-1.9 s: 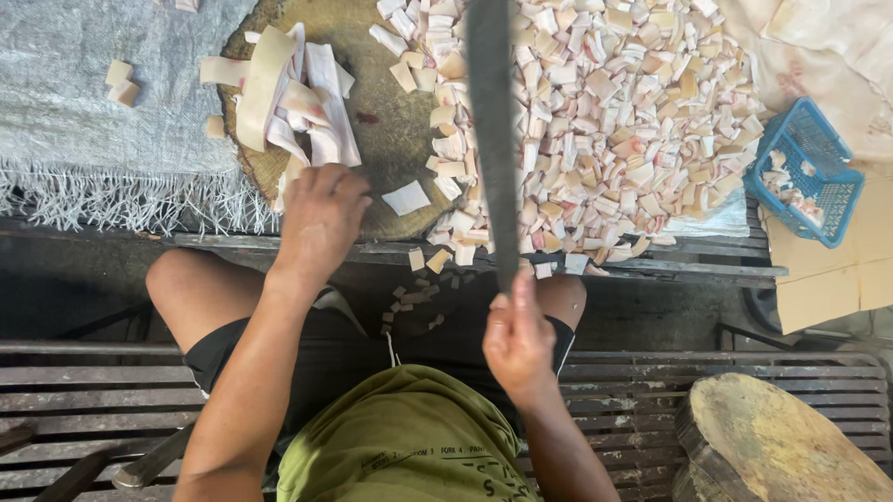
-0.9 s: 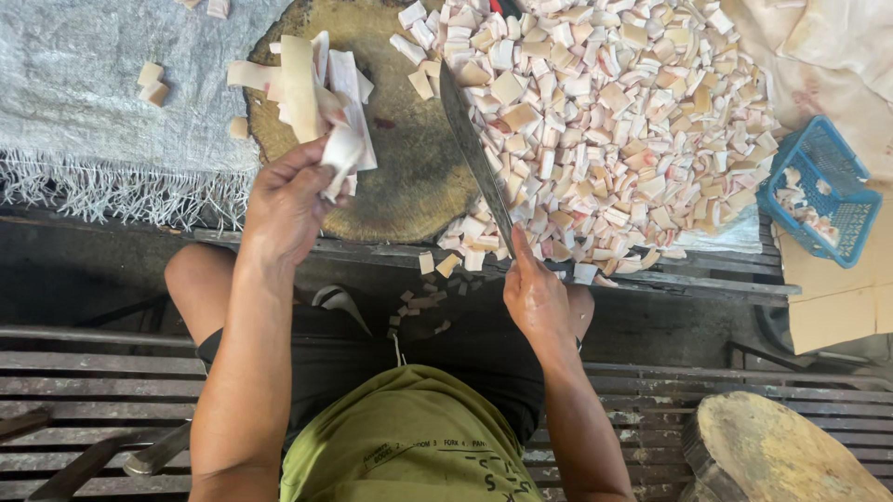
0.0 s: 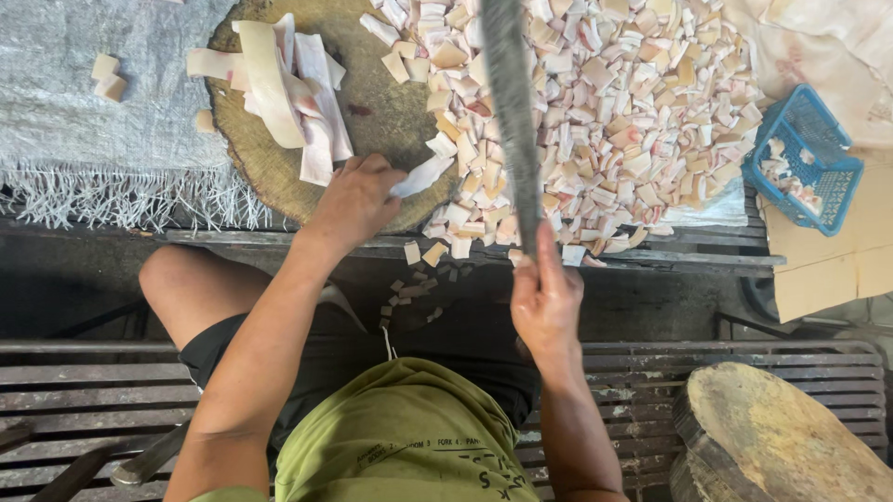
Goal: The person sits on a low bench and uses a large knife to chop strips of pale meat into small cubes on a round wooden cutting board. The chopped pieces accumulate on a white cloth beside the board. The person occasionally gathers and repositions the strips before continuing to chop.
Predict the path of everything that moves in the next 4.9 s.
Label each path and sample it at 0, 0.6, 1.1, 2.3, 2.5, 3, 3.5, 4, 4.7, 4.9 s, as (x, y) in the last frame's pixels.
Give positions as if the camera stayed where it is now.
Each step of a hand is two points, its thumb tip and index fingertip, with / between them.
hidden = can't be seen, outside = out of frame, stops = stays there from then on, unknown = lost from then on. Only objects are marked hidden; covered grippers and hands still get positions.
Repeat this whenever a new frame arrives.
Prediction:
large machete knife: (519, 146) (527, 154) (514, 149) (439, 185) (455, 188) (460, 161) (530, 154) (508, 151) (419, 202) (456, 176)
pale meat strip: (417, 179) (388, 196) (400, 194) (405, 192) hidden hidden hidden hidden hidden hidden
pale meat strip: (317, 153) (317, 153) (317, 153) (317, 153) (312, 129) (335, 169) (402, 194) stops
left hand: (396, 200)/(402, 175) (335, 229)/(348, 196) (353, 212)/(372, 199) (371, 192)/(374, 179) (341, 174)/(318, 144) (322, 204)/(323, 169) (384, 224)/(387, 184) (387, 216)/(384, 189) (357, 185)/(341, 155) (317, 133)/(263, 89)
right hand: (529, 261)/(546, 220) (531, 275)/(547, 242) (522, 273)/(534, 239) (478, 291)/(483, 247) (493, 302)/(501, 258) (497, 260)/(502, 220) (526, 272)/(549, 236) (519, 287)/(538, 255) (459, 301)/(464, 255) (485, 289)/(500, 248)

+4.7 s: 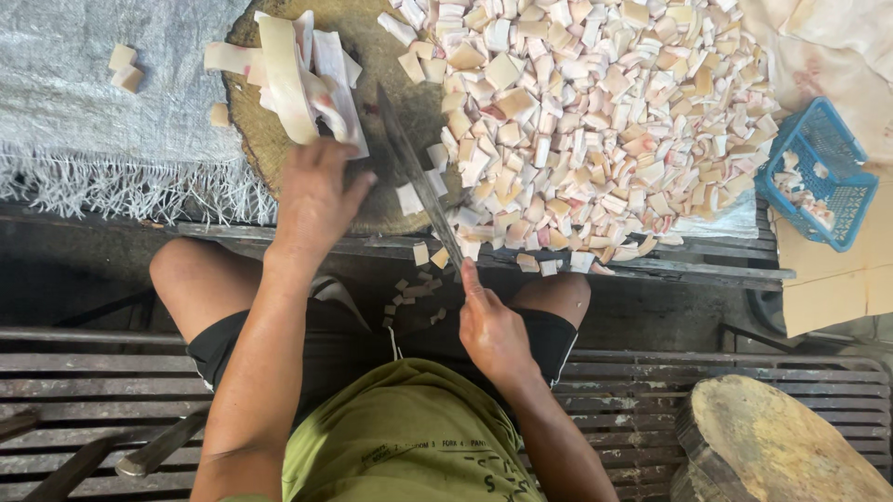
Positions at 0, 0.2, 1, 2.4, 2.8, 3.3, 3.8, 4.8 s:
large machete knife: (430, 202) (468, 178) (467, 173) (518, 159) (467, 167) (462, 179) (451, 185) (456, 173)
cream-skinned meat strip: (285, 78) (285, 74) (407, 167) (407, 198) (410, 197) (411, 194) (405, 196) hidden
left hand: (368, 183)/(353, 153) (331, 130)/(279, 84) (373, 202)/(390, 177) (388, 221)/(387, 190) (395, 220)/(396, 188) (407, 218)/(401, 185) (366, 198)/(349, 164) (300, 93)/(275, 84)
right hand: (466, 304)/(472, 257) (492, 292)/(509, 252) (500, 272)/(506, 231) (526, 286)/(546, 250) (493, 292)/(504, 245) (493, 299)/(504, 258) (482, 301)/(492, 258) (497, 267)/(499, 227)

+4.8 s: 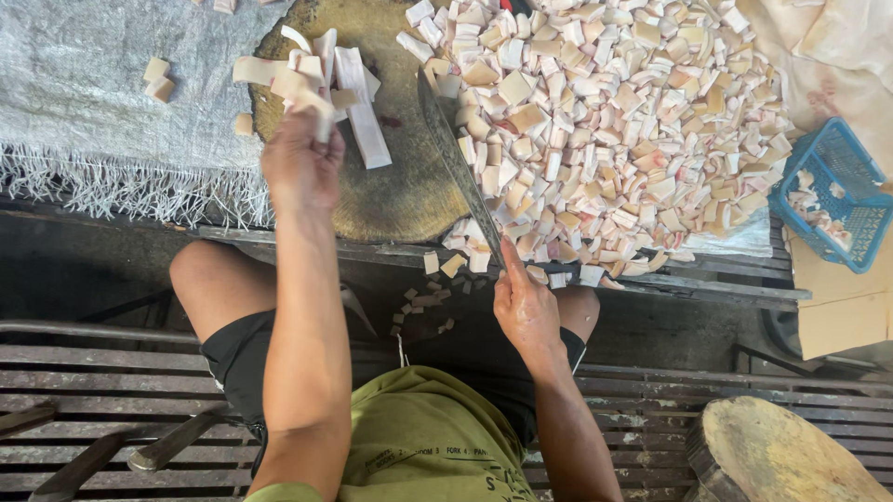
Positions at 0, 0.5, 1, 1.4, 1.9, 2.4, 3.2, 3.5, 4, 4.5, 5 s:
large machete knife: (469, 184) (475, 172) (477, 173) (480, 190) (528, 184) (429, 219) (492, 187) (530, 206) (473, 184) (551, 172) (551, 178)
long pinkish meat strip: (310, 100) (353, 139) (357, 158) (407, 169) (468, 166) (449, 166) (449, 166) (446, 154) (422, 150) (420, 206) (424, 206)
pale pink meat strip: hidden (394, 176) (374, 213) (374, 213) (422, 159) (385, 220) (316, 199) stops
left hand: (321, 105)/(298, 96) (388, 241)/(400, 228) (361, 217)/(366, 187) (406, 164)/(407, 140) (404, 165)/(398, 164) (384, 215)/(387, 218) (386, 185)/(356, 145) (455, 185)/(431, 154) (395, 188)/(417, 166) (379, 246)/(390, 209) (359, 231)/(386, 209)
right hand: (506, 278)/(510, 238) (512, 265)/(517, 225) (511, 271)/(517, 231) (506, 285)/(514, 247) (528, 293)/(547, 252) (469, 324)/(471, 276) (513, 295)/(524, 253) (530, 305)/(548, 262) (505, 282)/(509, 240) (540, 288)/(559, 259) (540, 291)/(563, 259)

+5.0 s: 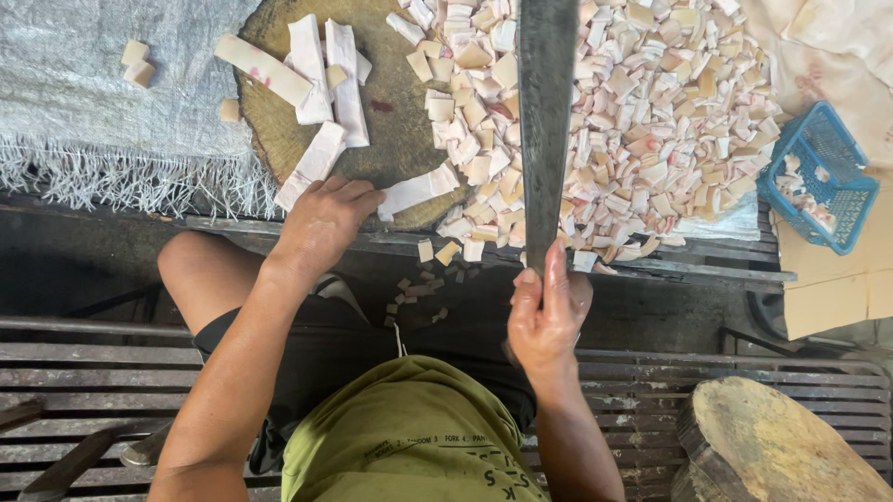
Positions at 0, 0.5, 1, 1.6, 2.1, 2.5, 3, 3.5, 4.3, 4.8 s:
large machete knife: (544, 160) (528, 156) (514, 157) (427, 197) (433, 226) (463, 173) (487, 153) (480, 163) (435, 191) (433, 196)
pale pink meat strip: (313, 165) (313, 165) (313, 165) (313, 165) (318, 152) (371, 184) (411, 185) (399, 199) (401, 202) (408, 200)
left hand: (350, 217)/(377, 195) (363, 214)/(387, 195) (373, 209)/(393, 192) (384, 216)/(387, 197) (324, 187)/(290, 149) (365, 192)/(365, 185) (398, 206)/(400, 178) (381, 225)/(383, 182) (365, 214)/(384, 200) (381, 207)/(389, 203)
right hand: (534, 275)/(557, 242) (519, 277)/(548, 253) (508, 276)/(532, 249) (467, 301)/(470, 254) (487, 314)/(485, 273) (505, 263)/(505, 223) (515, 264)/(527, 225) (504, 279)/(517, 237) (472, 287)/(475, 245) (471, 298)/(474, 253)

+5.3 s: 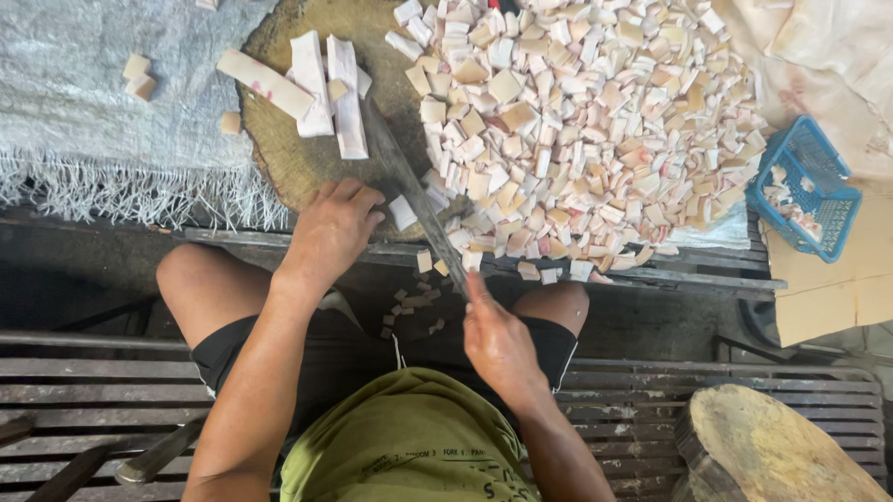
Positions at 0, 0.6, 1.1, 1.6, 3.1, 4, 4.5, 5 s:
large machete knife: (428, 220) (466, 181) (534, 143) (503, 169) (475, 172) (445, 205) (449, 196) (458, 183)
flat pale meat strip: (346, 98) (344, 88) (364, 97) (401, 205) (397, 210) (414, 207) hidden hidden
thick white meat strip: (310, 82) (310, 82) (310, 82) (310, 82) (310, 82) (310, 82) (306, 70) (288, 77)
left hand: (377, 214)/(377, 199) (378, 161)/(355, 125) (360, 156)/(362, 123) (342, 234)/(365, 219) (356, 230)/(370, 221) (364, 227)/(373, 225) (340, 129)/(295, 79) (275, 96)/(273, 79)
right hand: (469, 314)/(477, 267) (508, 272)/(507, 234) (544, 219)/(555, 182) (517, 270)/(529, 228) (499, 293)/(512, 252) (478, 310)/(488, 270) (490, 292)/(492, 252) (494, 276)/(499, 235)

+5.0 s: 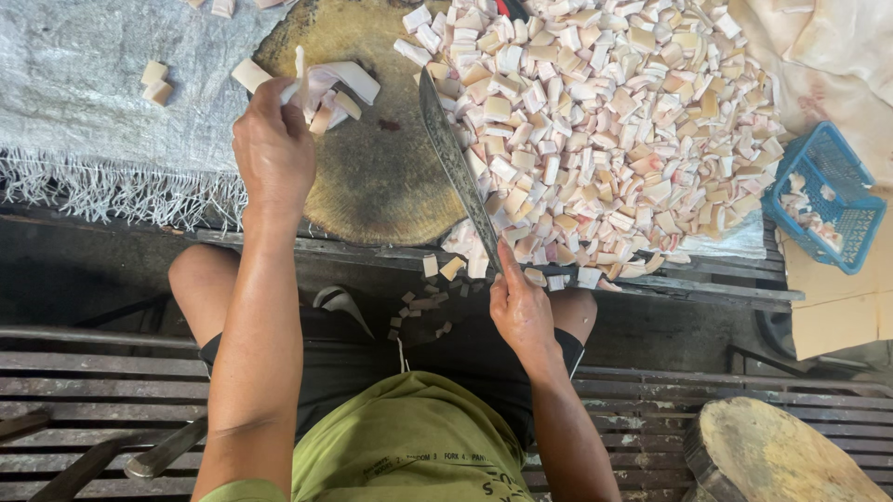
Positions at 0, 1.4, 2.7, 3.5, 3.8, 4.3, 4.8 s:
large machete knife: (466, 188) (534, 180) (448, 204) (452, 195) (451, 190) (453, 188) (468, 186)
thick white meat strip: (299, 84) (417, 216) (415, 212) hidden hidden hidden hidden
red-stained meat strip: (254, 77) (254, 77) (254, 77) (270, 99) (284, 112) (408, 236) (407, 230)
left hand: (286, 102)/(285, 85) (365, 242)/(382, 223) (377, 235)/(387, 222) (324, 134)/(255, 100) (313, 121)/(281, 107) (372, 240)/(394, 237) (383, 250)/(386, 226)
right hand: (500, 281)/(506, 241) (534, 312)/(551, 281) (480, 312)/(490, 270) (494, 293)/(496, 251) (491, 287)/(493, 245) (488, 281)/(492, 242) (489, 315)/(502, 275)

